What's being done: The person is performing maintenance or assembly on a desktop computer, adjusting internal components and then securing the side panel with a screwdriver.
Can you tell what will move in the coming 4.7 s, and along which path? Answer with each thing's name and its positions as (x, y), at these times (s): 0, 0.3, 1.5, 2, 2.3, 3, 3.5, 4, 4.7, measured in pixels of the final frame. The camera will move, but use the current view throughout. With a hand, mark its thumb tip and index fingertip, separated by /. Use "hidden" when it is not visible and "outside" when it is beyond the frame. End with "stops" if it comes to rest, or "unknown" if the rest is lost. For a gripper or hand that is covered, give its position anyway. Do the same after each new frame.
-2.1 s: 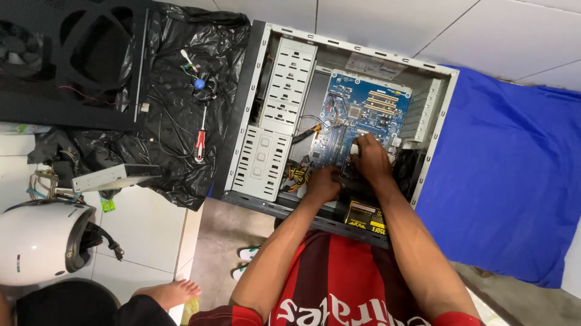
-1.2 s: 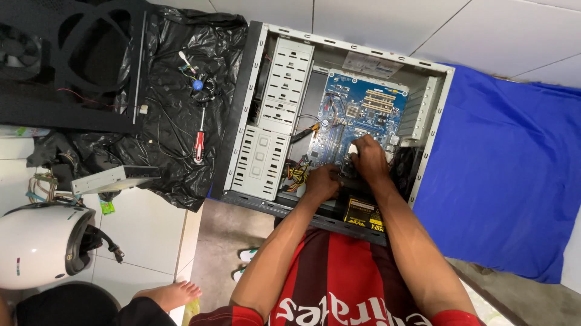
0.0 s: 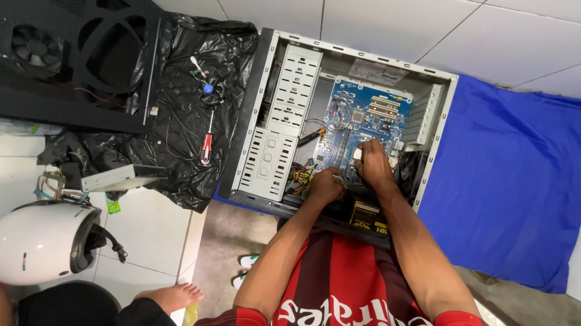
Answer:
left hand: (347, 190)/(343, 177) (346, 189)/(342, 177) (354, 173)/(355, 158) (347, 175)/(350, 167) (355, 159)/(357, 147) (354, 141)/(352, 140) (350, 139)/(351, 133) stops
right hand: (358, 161)/(361, 149) (360, 163)/(363, 151) (381, 157)/(373, 151) (367, 152)/(361, 150) (369, 151)/(363, 147) stops

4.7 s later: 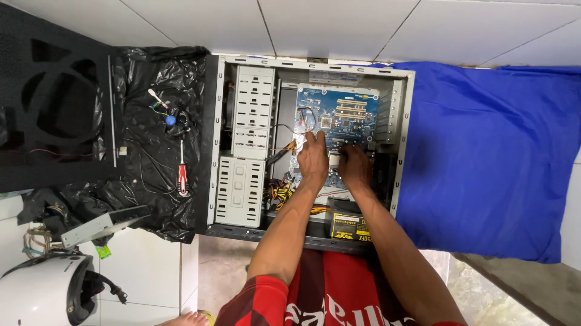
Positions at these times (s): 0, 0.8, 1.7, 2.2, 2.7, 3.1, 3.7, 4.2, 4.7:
black CPU cooler fan with blue hub: (171, 120) (171, 120) (180, 122) (177, 148) (344, 164) (343, 164) (340, 166) (339, 162) (338, 160)
left hand: (319, 150)/(322, 142) (311, 194)/(311, 177) (189, 138)/(170, 110) (191, 173)/(172, 123) (331, 185)/(346, 146) (312, 168)/(320, 159) (321, 179)/(321, 174) (317, 174)/(319, 169) (316, 176)/(319, 172)
right hand: (344, 157)/(340, 152) (324, 156)/(337, 153) (338, 158)/(340, 158) (340, 196)/(343, 181) (349, 185)/(350, 150) (354, 178)/(352, 155) (352, 179)/(360, 167) (352, 175)/(351, 175) (351, 171)/(351, 172)

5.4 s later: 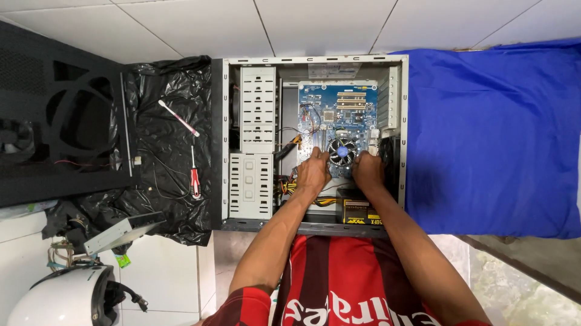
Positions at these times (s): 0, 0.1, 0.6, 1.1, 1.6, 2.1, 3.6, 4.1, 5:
left hand: (325, 171)/(327, 166) (326, 173)/(327, 165) (326, 171)/(326, 165) (327, 167)/(326, 163) (323, 166)/(325, 162) (328, 166)/(327, 165) (325, 139)/(332, 136) (324, 135)/(327, 133) (326, 171)/(329, 151)
right hand: (354, 165)/(355, 164) (355, 163)/(355, 163) (358, 164)/(359, 163) (352, 167)/(358, 165) (355, 169)/(359, 165) (354, 166)/(359, 163) (359, 138)/(354, 135) stops

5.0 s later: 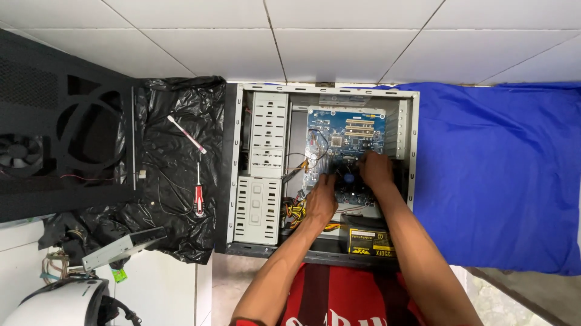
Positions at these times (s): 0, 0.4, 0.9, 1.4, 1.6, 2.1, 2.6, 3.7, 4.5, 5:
left hand: (331, 199)/(335, 179) (332, 201)/(336, 179) (331, 201)/(335, 179) (332, 204)/(335, 179) (330, 203)/(335, 180) (329, 197)/(326, 193) (331, 195)/(328, 187) (336, 195)/(339, 190) (330, 191)/(339, 165) (332, 188)/(335, 167)
right hand: (362, 164)/(362, 162) (364, 165)/(358, 161) (368, 167)/(370, 168) (362, 162)/(371, 160) (362, 164)/(373, 162) (368, 184)/(372, 186) (364, 193)/(365, 195) (350, 193)/(349, 193) (359, 193)/(365, 190) (361, 194)/(361, 189)

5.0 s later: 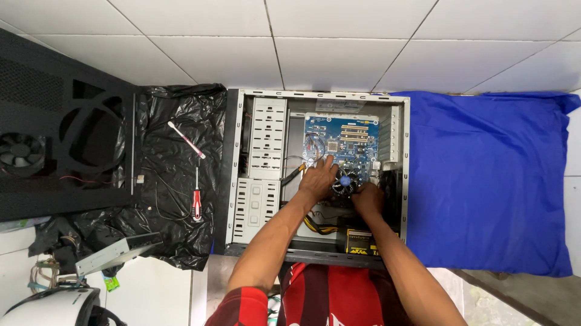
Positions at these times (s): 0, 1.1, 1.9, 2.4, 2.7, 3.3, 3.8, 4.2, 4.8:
left hand: (329, 190)/(332, 169) (329, 199)/(332, 166) (324, 196)/(327, 190) (333, 198)/(329, 194) (334, 197)/(331, 193) (336, 195)/(331, 192) (334, 197)/(330, 194) (341, 195)/(338, 189) (354, 192)/(356, 156)
right hand: (357, 197)/(357, 192) (361, 169)/(356, 166) (356, 193)/(361, 187) (358, 195)/(359, 193) (358, 195)/(359, 194) (359, 195)/(359, 198) (354, 200)/(358, 197) (347, 192)/(355, 183) (356, 174)/(346, 149)

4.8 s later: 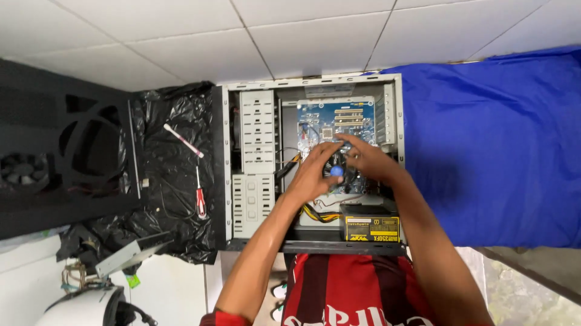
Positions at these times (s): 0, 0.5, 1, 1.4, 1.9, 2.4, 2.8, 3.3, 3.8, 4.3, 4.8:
left hand: (344, 181)/(342, 145) (341, 166)/(334, 157) (330, 198)/(329, 196) (338, 194)/(342, 191) (333, 198)/(332, 200) (337, 202)/(342, 204) (339, 202)/(343, 203) (340, 200)/(346, 206) (329, 195)/(330, 196) (324, 183)/(323, 177) (327, 189)/(324, 182)
right hand: (346, 162)/(334, 137) (361, 174)/(366, 159) (339, 189)/(342, 187) (349, 193)/(346, 194) (354, 192)/(350, 194) (352, 194)/(347, 195) (353, 197)/(346, 200) (353, 196)/(348, 197) (358, 194)/(358, 192) (359, 178)/(359, 180) (358, 181)/(358, 179)

